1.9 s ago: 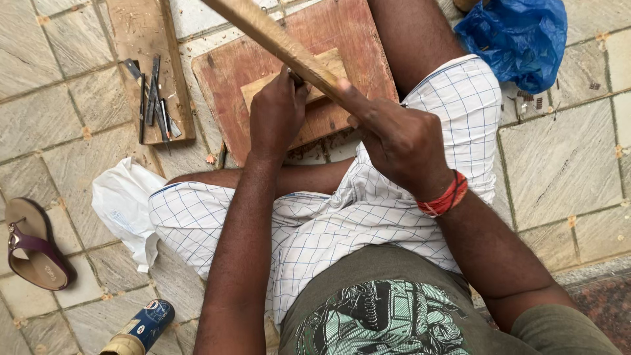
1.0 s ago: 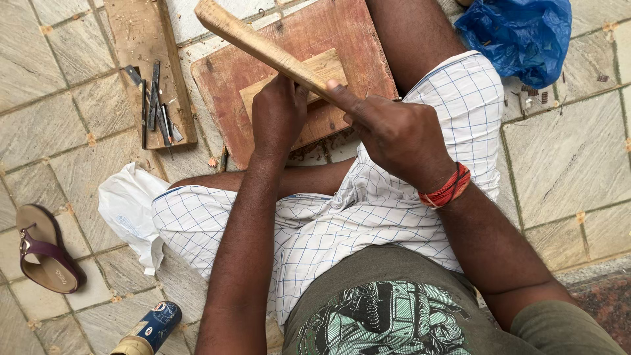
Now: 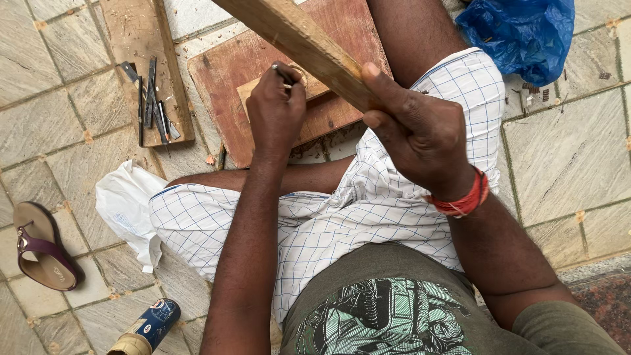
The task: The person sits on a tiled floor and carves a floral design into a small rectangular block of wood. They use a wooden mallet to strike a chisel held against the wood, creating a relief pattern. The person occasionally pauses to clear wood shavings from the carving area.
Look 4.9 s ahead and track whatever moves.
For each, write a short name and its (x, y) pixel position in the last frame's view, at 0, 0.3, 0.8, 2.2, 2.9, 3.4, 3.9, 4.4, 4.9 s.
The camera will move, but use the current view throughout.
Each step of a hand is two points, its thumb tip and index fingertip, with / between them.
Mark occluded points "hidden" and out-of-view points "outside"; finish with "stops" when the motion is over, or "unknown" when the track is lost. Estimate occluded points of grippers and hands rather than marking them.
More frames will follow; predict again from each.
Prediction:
flat wooden mallet stick: (304, 44) (285, 43) (315, 44) (280, 51) (260, 64) (342, 51) (280, 51) (311, 46) (379, 48)
thin dark metal chisel: (284, 74) (287, 74) (300, 86) (297, 85) (280, 84) (267, 83) (290, 78) (289, 75) (255, 84)
left hand: (294, 80)/(295, 79) (297, 83)/(293, 76) (302, 92)/(300, 86) (296, 93)/(292, 86) (296, 96)/(292, 78) (285, 86)/(277, 84) (299, 84)/(287, 79) (300, 87)/(289, 80) (273, 94)/(271, 76)
right hand: (362, 120)/(369, 75) (343, 109)/(339, 76) (368, 118)/(378, 79) (336, 121)/(335, 81) (338, 127)/(325, 93) (375, 116)/(384, 69) (338, 114)/(328, 76) (341, 107)/(349, 68) (394, 101)/(409, 54)

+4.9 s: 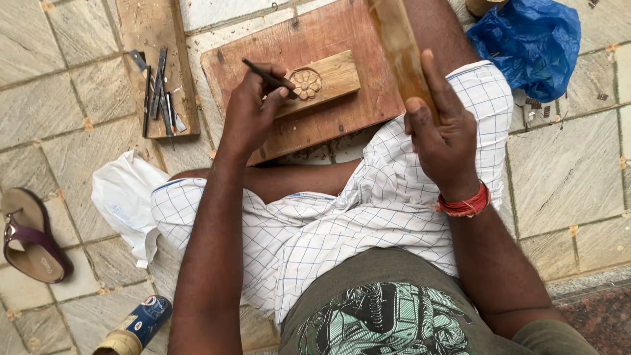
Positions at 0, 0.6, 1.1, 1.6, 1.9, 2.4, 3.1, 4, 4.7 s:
flat wooden mallet stick: (400, 49) (373, 58) (296, 56) (340, 52) (335, 53) (382, 49) (389, 49) (369, 41) (378, 42)
thin dark metal chisel: (268, 77) (291, 72) (306, 84) (314, 88) (314, 94) (276, 74) (296, 71) (286, 74) (274, 74)
left hand: (285, 88)/(285, 70) (294, 86)/(297, 74) (299, 88)/(303, 82) (299, 94)/(310, 86) (300, 96)/(311, 88) (287, 82)/(280, 66) (298, 85)/(297, 71) (291, 84)/(290, 73) (287, 80)/(287, 76)
right hand: (410, 102)/(428, 57) (401, 122)/(413, 76) (352, 124)/(343, 90) (362, 120)/(374, 83) (361, 128)/(372, 94) (394, 118)/(416, 72) (396, 127)/(426, 78) (381, 114)/(400, 63) (392, 115)/(410, 65)

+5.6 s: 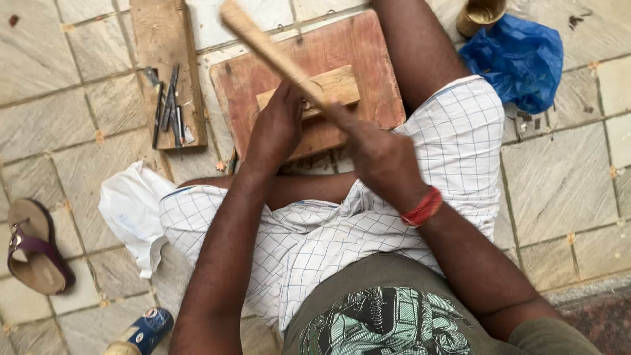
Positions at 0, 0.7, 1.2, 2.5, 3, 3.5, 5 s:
flat wooden mallet stick: (284, 67) (400, 56) (362, 60) (257, 52) (338, 42) (414, 38) outside
thin dark metal chisel: hidden (280, 71) (290, 72) hidden (287, 79) (240, 69) (269, 68)
left hand: (301, 100)/(304, 83) (287, 87)/(292, 68) (290, 84)/(294, 79) (293, 89)/(299, 79) (284, 93)/(291, 83) (256, 86)/(253, 80) (275, 70)/(274, 66)
right hand: (342, 135)/(333, 103) (403, 123)/(427, 75) (379, 129)/(398, 81) (321, 115)/(310, 75) (361, 114)/(375, 74) (409, 101)/(432, 64) (398, 60)/(418, 23)

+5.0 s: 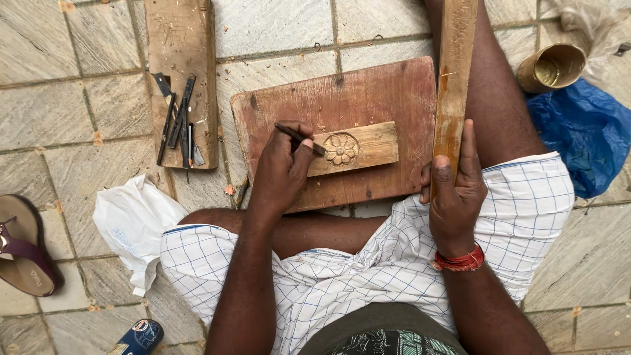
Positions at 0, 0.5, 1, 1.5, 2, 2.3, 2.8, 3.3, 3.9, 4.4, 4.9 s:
flat wooden mallet stick: (454, 79) (441, 117) (318, 149) (398, 121) (388, 146) (404, 154) (368, 133) (413, 125) (415, 159) (385, 171) (371, 156)
thin dark metal chisel: (301, 139) (309, 153) (311, 148) (313, 142) (324, 140) (326, 141) (330, 140) (302, 156) (324, 149) (325, 153) (317, 147)
left hand: (307, 143)/(306, 136) (315, 157)/(317, 154) (320, 164)/(317, 147) (317, 150)/(318, 144) (324, 145)/(325, 139) (329, 149)/(327, 139) (324, 150)/(326, 139) (309, 163)/(308, 155) (319, 160)/(319, 147) stops
right hand: (441, 158)/(466, 121) (432, 199)/(464, 161) (377, 232)/(381, 215) (416, 206)/(433, 171) (420, 241)/(448, 213) (420, 239)/(460, 214) (387, 201)/(406, 176) (426, 203)/(448, 165) (418, 234)/(462, 208) (408, 253)/(446, 246) (397, 236)/(428, 215)

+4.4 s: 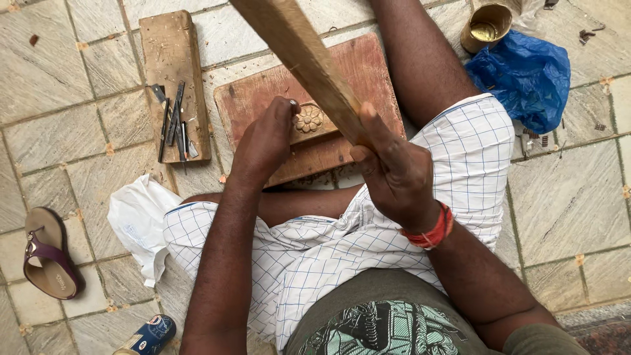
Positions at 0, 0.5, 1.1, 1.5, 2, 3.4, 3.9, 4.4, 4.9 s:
flat wooden mallet stick: (311, 64) (302, 61) (303, 58) (323, 60) (292, 56) (337, 67) (285, 68) (298, 65) (312, 68)
thin dark metal chisel: (295, 108) (286, 103) (287, 105) (287, 106) (280, 107) (280, 107) (292, 108) (287, 111) (292, 117)
right hand: (355, 155)/(372, 122) (349, 147)/(360, 106) (350, 145)/(360, 101) (359, 155)/(382, 109) (345, 147)/(354, 103) (369, 136)/(379, 90) (334, 141)/(335, 111) (342, 138)/(347, 99) (356, 136)/(368, 94)

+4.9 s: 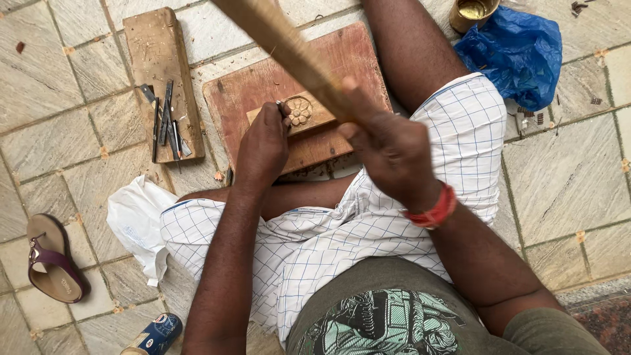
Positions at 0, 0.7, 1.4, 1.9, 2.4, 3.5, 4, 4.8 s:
flat wooden mallet stick: (294, 59) (291, 64) (261, 64) (259, 68) (319, 65) (275, 60) (281, 62) (269, 74)
thin dark metal chisel: (282, 111) (277, 110) (281, 110) (291, 121) (284, 112) (290, 113) (298, 117) (295, 114)
left hand: (285, 120)/(281, 115) (279, 118)/(285, 112) (284, 120)/(284, 117) (287, 125)/(286, 116) (288, 120)/(285, 113) (294, 122)/(288, 115) (297, 125)/(293, 116) (301, 126)/(292, 119)
right hand: (344, 127)/(352, 83) (345, 139)/(352, 90) (330, 138)/(325, 98) (334, 142)/(328, 109) (365, 133)/(370, 88) (341, 141)/(346, 97) (341, 136)/(348, 100) (338, 143)/(331, 115)

